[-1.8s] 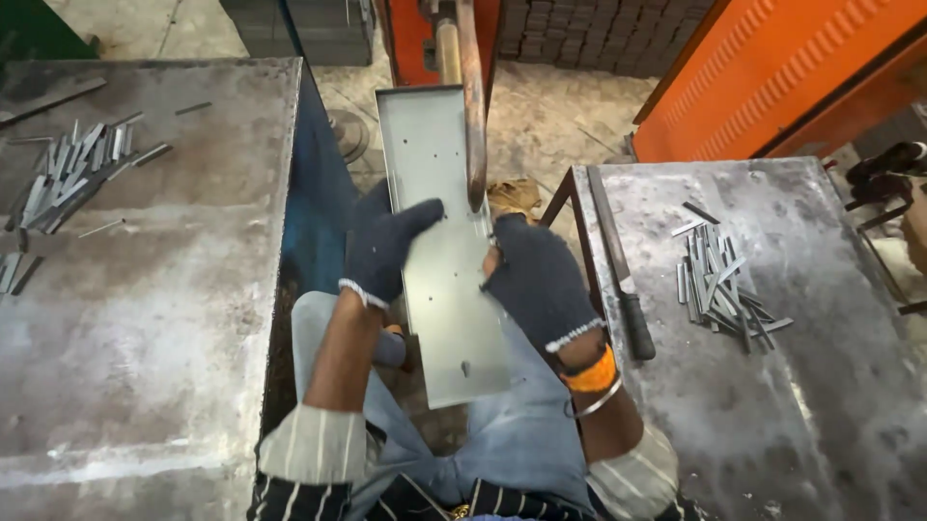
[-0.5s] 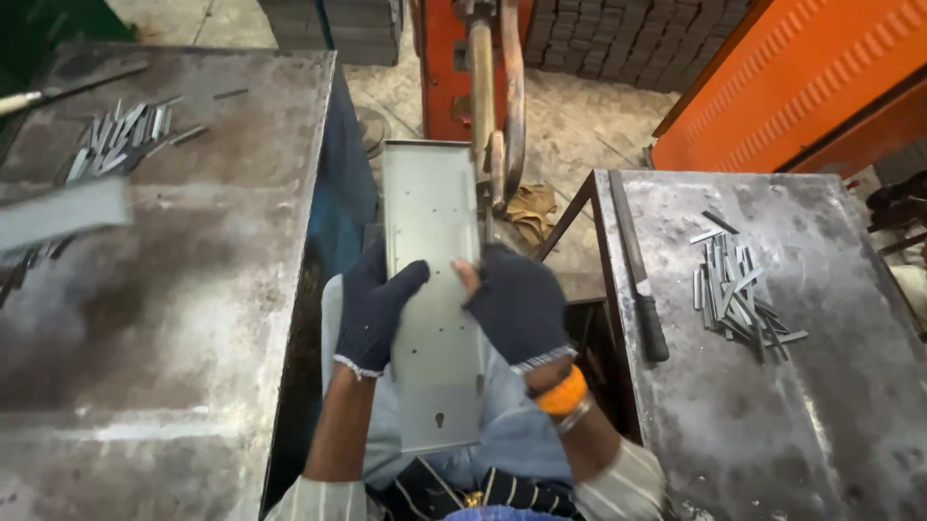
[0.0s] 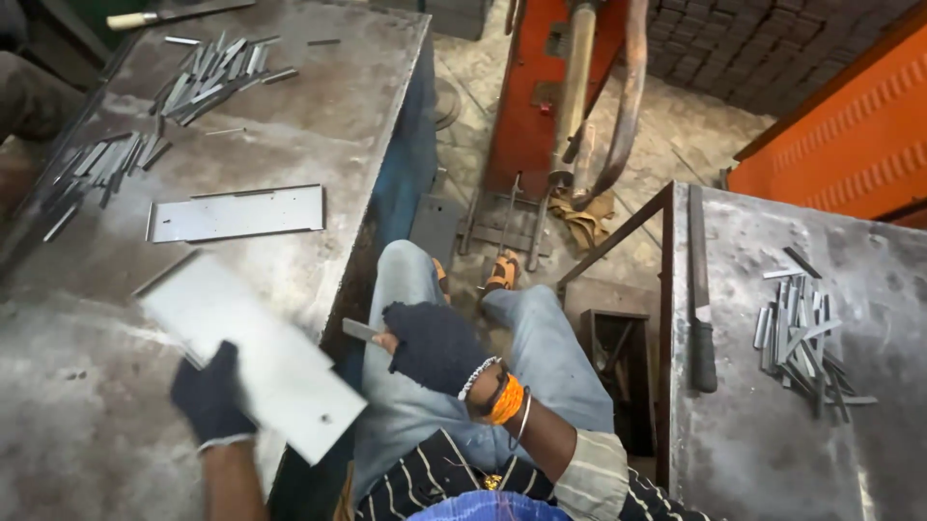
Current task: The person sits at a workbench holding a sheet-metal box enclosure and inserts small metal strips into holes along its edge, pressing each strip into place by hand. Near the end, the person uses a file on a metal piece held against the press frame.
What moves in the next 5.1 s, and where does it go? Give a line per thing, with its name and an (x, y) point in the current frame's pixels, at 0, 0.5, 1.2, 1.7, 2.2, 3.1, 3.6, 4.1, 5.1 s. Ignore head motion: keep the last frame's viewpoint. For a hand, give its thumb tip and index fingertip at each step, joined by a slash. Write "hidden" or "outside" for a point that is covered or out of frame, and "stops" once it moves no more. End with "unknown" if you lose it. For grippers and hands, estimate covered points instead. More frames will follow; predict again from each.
grey sheet-metal panel: (249, 355) (190, 400) (190, 400) hidden hidden hidden hidden hidden hidden
grey sheet-metal panel: (236, 214) (236, 214) (273, 219) (300, 244) (334, 281) (511, 331) (627, 352) (608, 354) (585, 344)
small flat metal piece: (359, 331) (382, 320) (414, 313) (422, 313) (424, 298) (548, 297) (736, 326) (744, 326) (695, 322)
left hand: (230, 345)/(221, 339) (267, 306)/(230, 289) (374, 249)/(355, 225) (348, 266)/(310, 223) (359, 292)/(291, 269) (498, 299)/(498, 283) (603, 310)/(602, 298) (580, 312)/(576, 300) (556, 311)/(553, 294)
right hand: (380, 339)/(394, 330) (397, 329)/(399, 328) (429, 318)/(430, 321) (438, 319)/(438, 324) (440, 312)/(443, 307) (547, 313)/(552, 309) (749, 316)/(763, 337) (753, 335)/(759, 328) (709, 334)/(704, 341)

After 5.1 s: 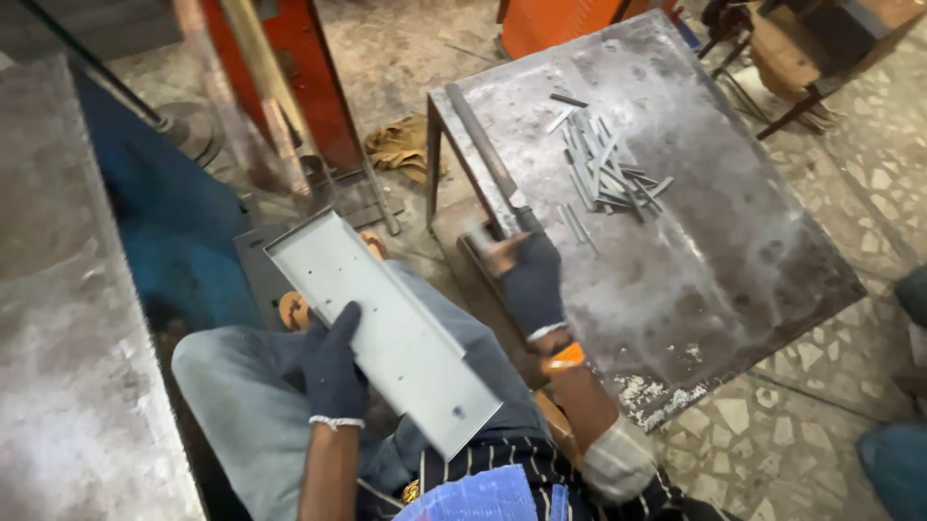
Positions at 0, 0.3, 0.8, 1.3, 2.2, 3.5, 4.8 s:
grey sheet-metal panel: (382, 333) (344, 318) (334, 339) (323, 350) (312, 328) (324, 292) (296, 275)
small flat metal piece: (479, 240) (359, 337) hidden hidden hidden hidden hidden
thin metal strip: hidden (336, 319) (323, 325) (309, 320) (308, 285) hidden hidden
left hand: (351, 312)/(346, 294) (335, 332)/(336, 315) (327, 351)/(331, 333) (295, 362)/(296, 345) (292, 347)/(274, 323) (273, 283)/(267, 257) (242, 246)/(227, 210)
right hand: (494, 245)/(497, 250) (367, 344)/(370, 327) (331, 331)/(336, 318) (328, 334)/(342, 291) (318, 314)/(332, 311) (314, 266)/(338, 267) (321, 289)/(327, 267)

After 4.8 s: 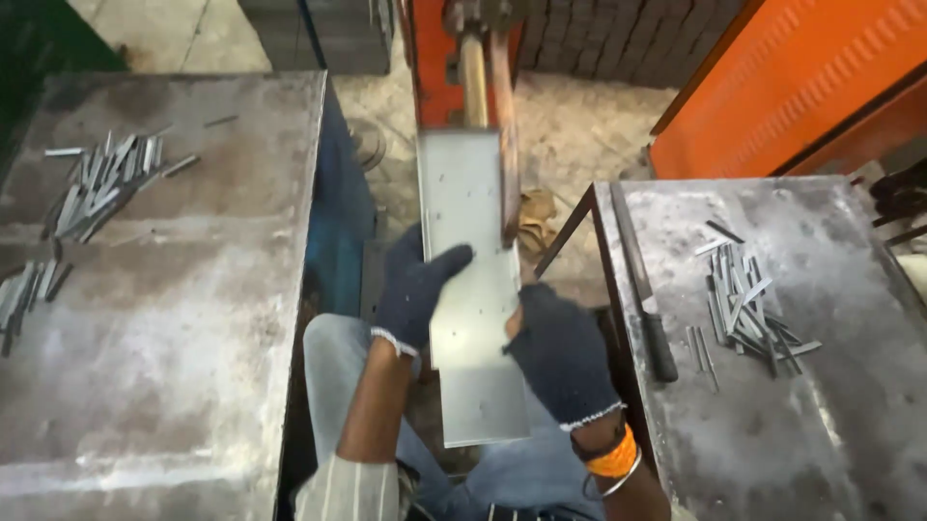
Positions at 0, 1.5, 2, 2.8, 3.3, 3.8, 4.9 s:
grey sheet-metal panel: (472, 287) outside outside hidden hidden hidden hidden
flat file with black handle: (642, 281) (642, 281) (642, 281) (609, 296) (541, 282) (525, 268) (498, 272)
small flat metal piece: hidden (311, 439) (427, 363) (471, 352) hidden hidden (458, 145)
left hand: (466, 250)/(460, 218) outside (408, 344)/(432, 335) (471, 318)/(473, 297) (476, 181)/(489, 190) (479, 166)/(496, 178) (477, 141)/(486, 156)
right hand: (516, 306)/(527, 290) (327, 441)/(332, 436) (426, 366)/(431, 368) (600, 322)/(594, 321) (541, 320)/(534, 331) (534, 315)/(530, 322) (506, 295)/(482, 312)

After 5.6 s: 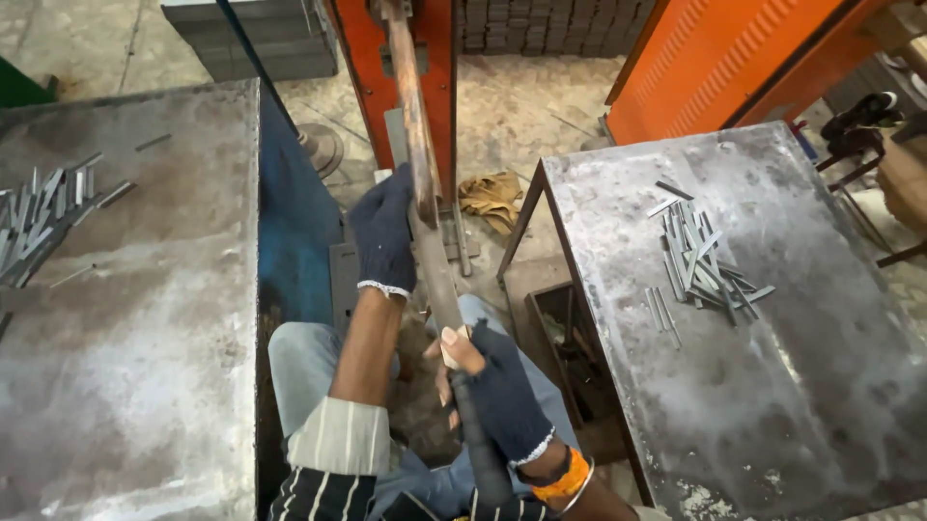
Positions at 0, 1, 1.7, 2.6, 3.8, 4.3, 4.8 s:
flat file with black handle: (442, 297) (460, 251) (455, 291) (512, 255) (498, 219) (427, 281) (436, 299)
small flat metal piece: (382, 177) (396, 118) (397, 166) (397, 176) hidden hidden hidden
left hand: (400, 172)/(415, 179) (411, 128)/(424, 142) (416, 178)/(431, 196) (411, 190)/(432, 203) (403, 273)/(416, 285) (393, 408)/(389, 398) (400, 339)/(399, 337)
right hand: (448, 332)/(431, 358) (461, 270)/(445, 294) (463, 334)/(447, 361) (588, 323)/(564, 275) (648, 142)/(651, 141) (509, 112)/(507, 111) (480, 136)/(477, 149)

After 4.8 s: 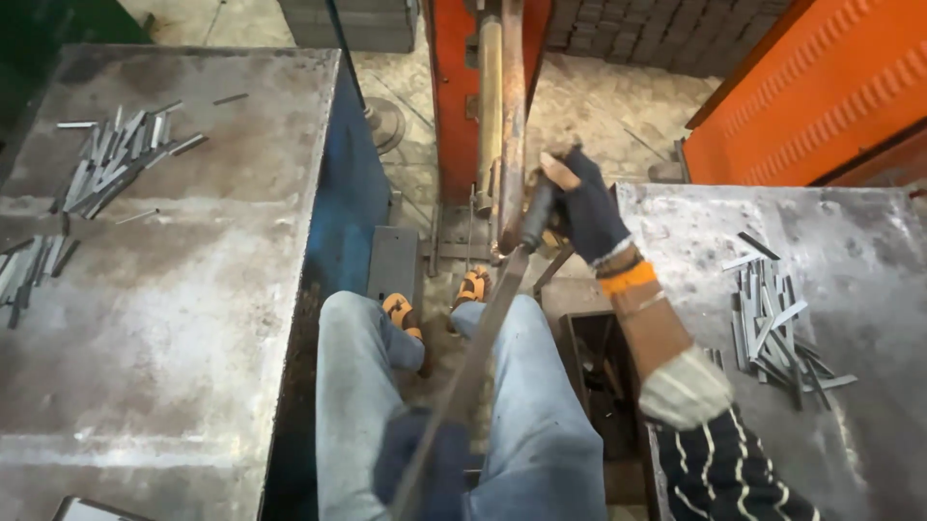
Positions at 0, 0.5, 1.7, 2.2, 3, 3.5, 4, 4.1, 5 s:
flat file with black handle: (482, 333) (497, 263) (511, 283) (496, 280) (499, 302) (493, 310) (495, 316) (494, 352) (539, 302)
left hand: (433, 358)/(432, 353) (374, 267)/(389, 288) (481, 133)/(489, 155) (479, 148)/(505, 164) (480, 166)/(493, 195) (468, 172)/(483, 200) (472, 182)/(479, 213) (471, 211)/(484, 231) (457, 146)/(478, 147)
right hand: (551, 155)/(544, 167) (710, 213)/(694, 234) (544, 391)/(509, 375) (498, 301)/(474, 301) (502, 347)/(466, 340) (497, 351)/(463, 352) (500, 366)/(476, 367) (503, 391)/(474, 375) (538, 349)/(547, 342)

